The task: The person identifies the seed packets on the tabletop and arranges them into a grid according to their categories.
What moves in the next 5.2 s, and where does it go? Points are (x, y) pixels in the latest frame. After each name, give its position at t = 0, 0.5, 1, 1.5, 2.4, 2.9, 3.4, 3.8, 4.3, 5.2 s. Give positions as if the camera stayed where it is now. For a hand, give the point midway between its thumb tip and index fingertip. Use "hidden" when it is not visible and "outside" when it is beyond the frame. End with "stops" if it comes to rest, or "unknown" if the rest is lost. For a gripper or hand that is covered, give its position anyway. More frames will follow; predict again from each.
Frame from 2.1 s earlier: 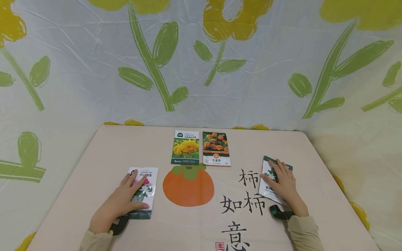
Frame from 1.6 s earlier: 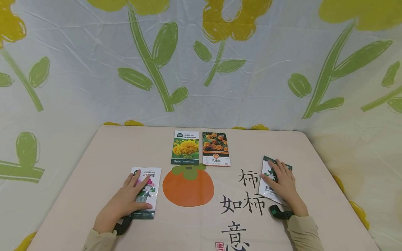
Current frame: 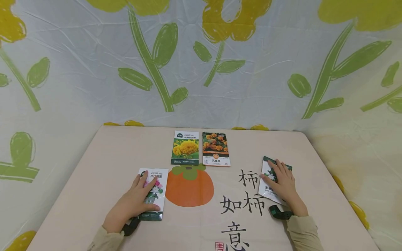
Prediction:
white seed packet with pink lotus flowers: (151, 194) (152, 193) (158, 194) (161, 194) (166, 194) (170, 194) (174, 194) (176, 194) (179, 194) (182, 194)
left hand: (166, 193) (167, 194) (172, 194) (175, 194) (181, 194) (184, 194) (188, 194) (191, 194) (193, 194) (196, 196)

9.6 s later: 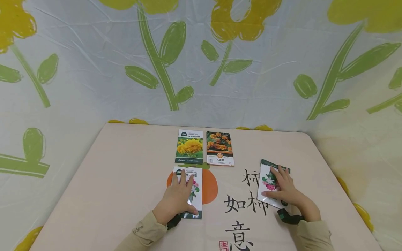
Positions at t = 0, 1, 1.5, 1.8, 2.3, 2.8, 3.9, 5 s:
white seed packet with pink lotus flowers: (274, 183) (270, 185) (267, 188) (266, 189) (265, 189) (263, 190) (256, 194) (249, 195)
right hand: (274, 181) (270, 184) (267, 186) (265, 187) (265, 187) (262, 188) (255, 190) (250, 188)

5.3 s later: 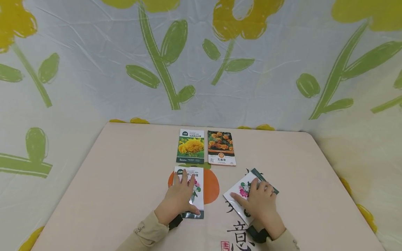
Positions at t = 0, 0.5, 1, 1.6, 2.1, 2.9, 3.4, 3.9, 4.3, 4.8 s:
white seed packet with pink lotus flowers: (251, 195) (250, 195) (250, 194) (246, 194) (244, 194) (241, 193) (239, 195) stops
right hand: (252, 189) (255, 189) (253, 197) (249, 197) (245, 195) (240, 194) (239, 194) (244, 193) (244, 194) (241, 198)

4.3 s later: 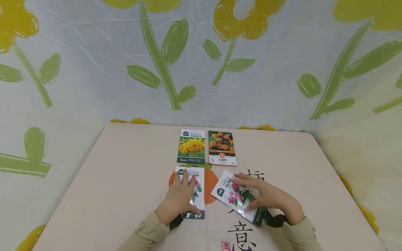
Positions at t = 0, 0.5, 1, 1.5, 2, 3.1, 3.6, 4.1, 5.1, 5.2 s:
white seed packet with pink lotus flowers: (239, 197) (238, 197) (237, 197) (236, 197) (234, 198) (229, 199) (228, 197) (227, 195) stops
right hand: (245, 195) (242, 198) (243, 199) (241, 198) (237, 197) (232, 201) (229, 200) (225, 197) stops

